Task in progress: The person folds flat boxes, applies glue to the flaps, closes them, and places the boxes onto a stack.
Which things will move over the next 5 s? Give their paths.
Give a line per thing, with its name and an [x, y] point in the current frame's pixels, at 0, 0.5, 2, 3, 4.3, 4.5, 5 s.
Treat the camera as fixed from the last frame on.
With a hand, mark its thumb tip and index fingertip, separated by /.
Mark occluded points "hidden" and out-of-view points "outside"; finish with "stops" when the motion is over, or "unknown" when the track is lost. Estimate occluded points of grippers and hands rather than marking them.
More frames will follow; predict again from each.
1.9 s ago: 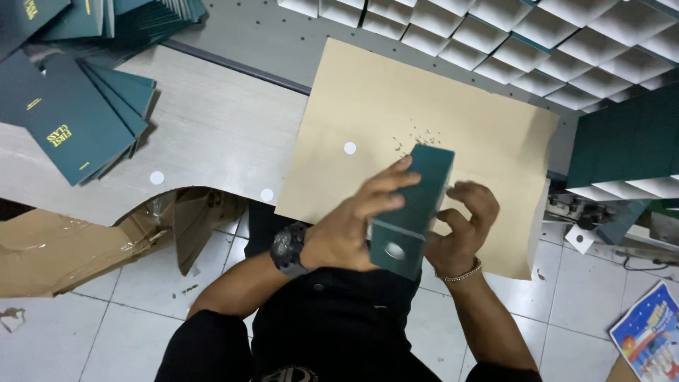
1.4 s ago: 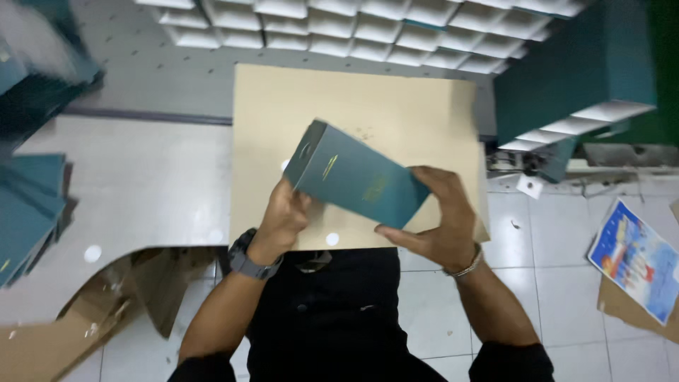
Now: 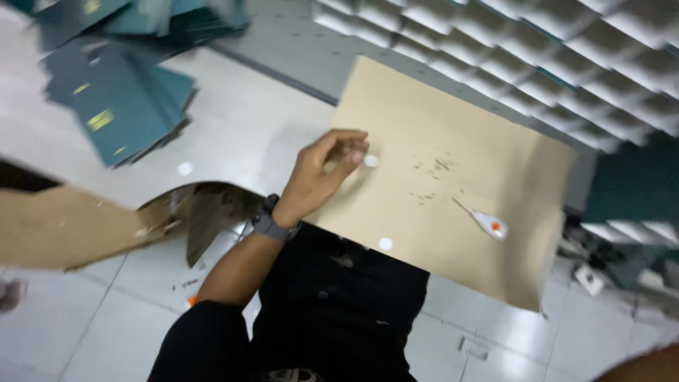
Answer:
teal cardboard box: [104, 108] [84, 98] [439, 200] [452, 190] [452, 202] [450, 197] [457, 200]
left hand: [362, 155]/[364, 133] [172, 96]/[81, 88] [403, 243]/[416, 167] [438, 213]/[449, 164] [431, 222]/[448, 208] [431, 219]/[446, 208] [425, 216]/[436, 210]

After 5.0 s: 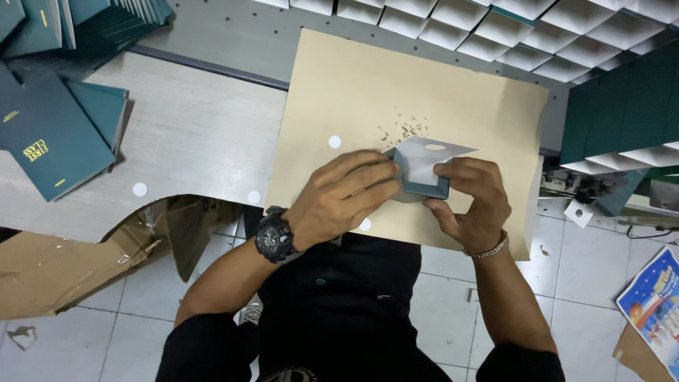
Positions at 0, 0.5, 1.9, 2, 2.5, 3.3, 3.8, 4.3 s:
white glue bottle: [462, 188] [462, 188] [481, 187] [498, 189] [481, 191] [469, 186] [482, 197] [478, 203]
right hand: [426, 204]/[448, 183] [473, 187]/[470, 146] [476, 193]/[490, 181] [490, 200]/[507, 184] [474, 196]/[484, 185] [464, 187]/[474, 179] [479, 200]/[490, 191] [482, 199]/[489, 201]

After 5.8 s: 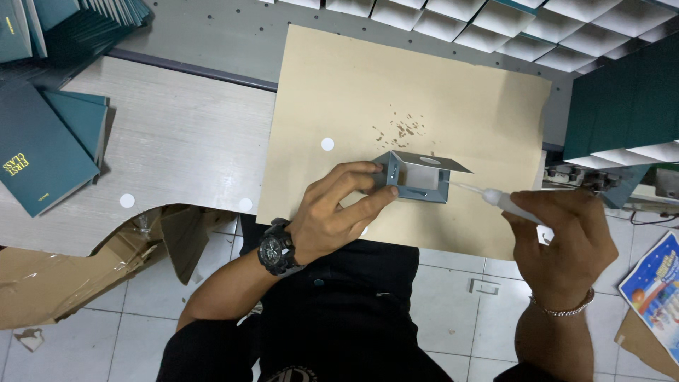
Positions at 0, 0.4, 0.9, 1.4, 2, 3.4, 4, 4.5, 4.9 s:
white glue bottle: [511, 205] [542, 194] [464, 162] stops
left hand: [387, 191]/[393, 188] [385, 191]/[393, 189] [389, 193]/[398, 192] [387, 196]/[397, 193] [388, 200]/[387, 186] [394, 196]/[406, 192] [392, 195]/[410, 194] [396, 196]/[415, 198] [400, 199]/[414, 198]
right hand: [509, 196]/[521, 198] [523, 190]/[535, 181] [477, 147]/[490, 128] [451, 181]/[428, 158] [427, 198]/[417, 182] [425, 196]/[425, 189] [429, 211]/[428, 193] [415, 207]/[427, 192] [415, 208]/[429, 194]

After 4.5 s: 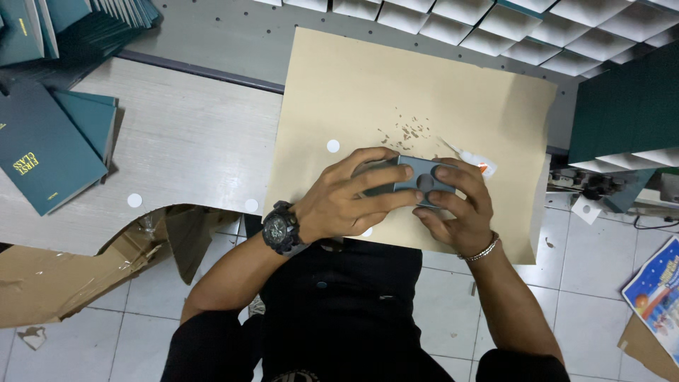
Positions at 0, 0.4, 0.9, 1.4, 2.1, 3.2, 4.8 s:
teal cardboard box: [420, 181] [419, 182] [422, 182] [420, 182] [393, 172] [400, 190] hidden
left hand: [400, 198]/[419, 200] [403, 201]/[417, 200] [404, 204]/[416, 201] [404, 202]/[414, 199] [355, 193]/[353, 159] [359, 201]/[368, 123] [356, 180]/[361, 145]
right hand: [418, 210]/[430, 195] [418, 210]/[432, 196] [420, 210]/[434, 198] [427, 209]/[446, 195] [408, 218]/[438, 172] [396, 258]/[444, 216] unknown

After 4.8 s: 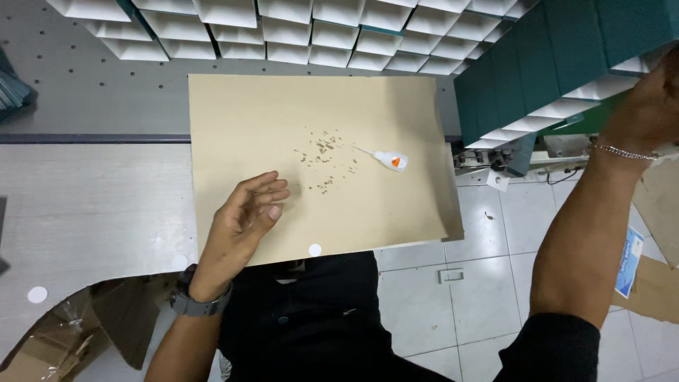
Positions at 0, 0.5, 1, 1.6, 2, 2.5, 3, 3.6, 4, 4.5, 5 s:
teal cardboard box: outside outside outside outside outside [275, 196] [328, 178] [327, 198] [337, 196] [334, 200] [321, 203]
left hand: [278, 210]/[276, 176] [212, 185]/[195, 152] [29, 181]/outside outside [62, 220]/outside [306, 248]/[243, 145] [318, 212]/[261, 141] [324, 233]/[303, 212] [326, 234]/[322, 212] [323, 238]/[317, 227] [317, 230]/[320, 226]

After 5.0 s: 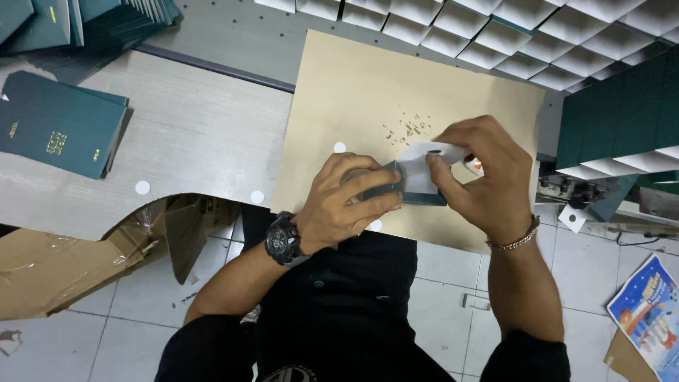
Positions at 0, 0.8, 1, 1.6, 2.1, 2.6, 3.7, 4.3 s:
white glue bottle: [474, 166] [474, 166] [474, 166] [474, 166] [478, 172] [495, 212] [465, 199] [476, 217]
left hand: [400, 204]/[405, 201] [399, 206]/[404, 201] [394, 209]/[399, 203] [397, 202]/[398, 203] [390, 201]/[400, 198] [382, 185]/[402, 198] stops
right hand: [426, 151]/[435, 142] [429, 214]/[438, 199] [425, 207]/[438, 193] [495, 167]/[504, 154] [470, 176]/[483, 162] [482, 214]/[497, 201] [457, 200]/[467, 187] [470, 214]/[482, 209]

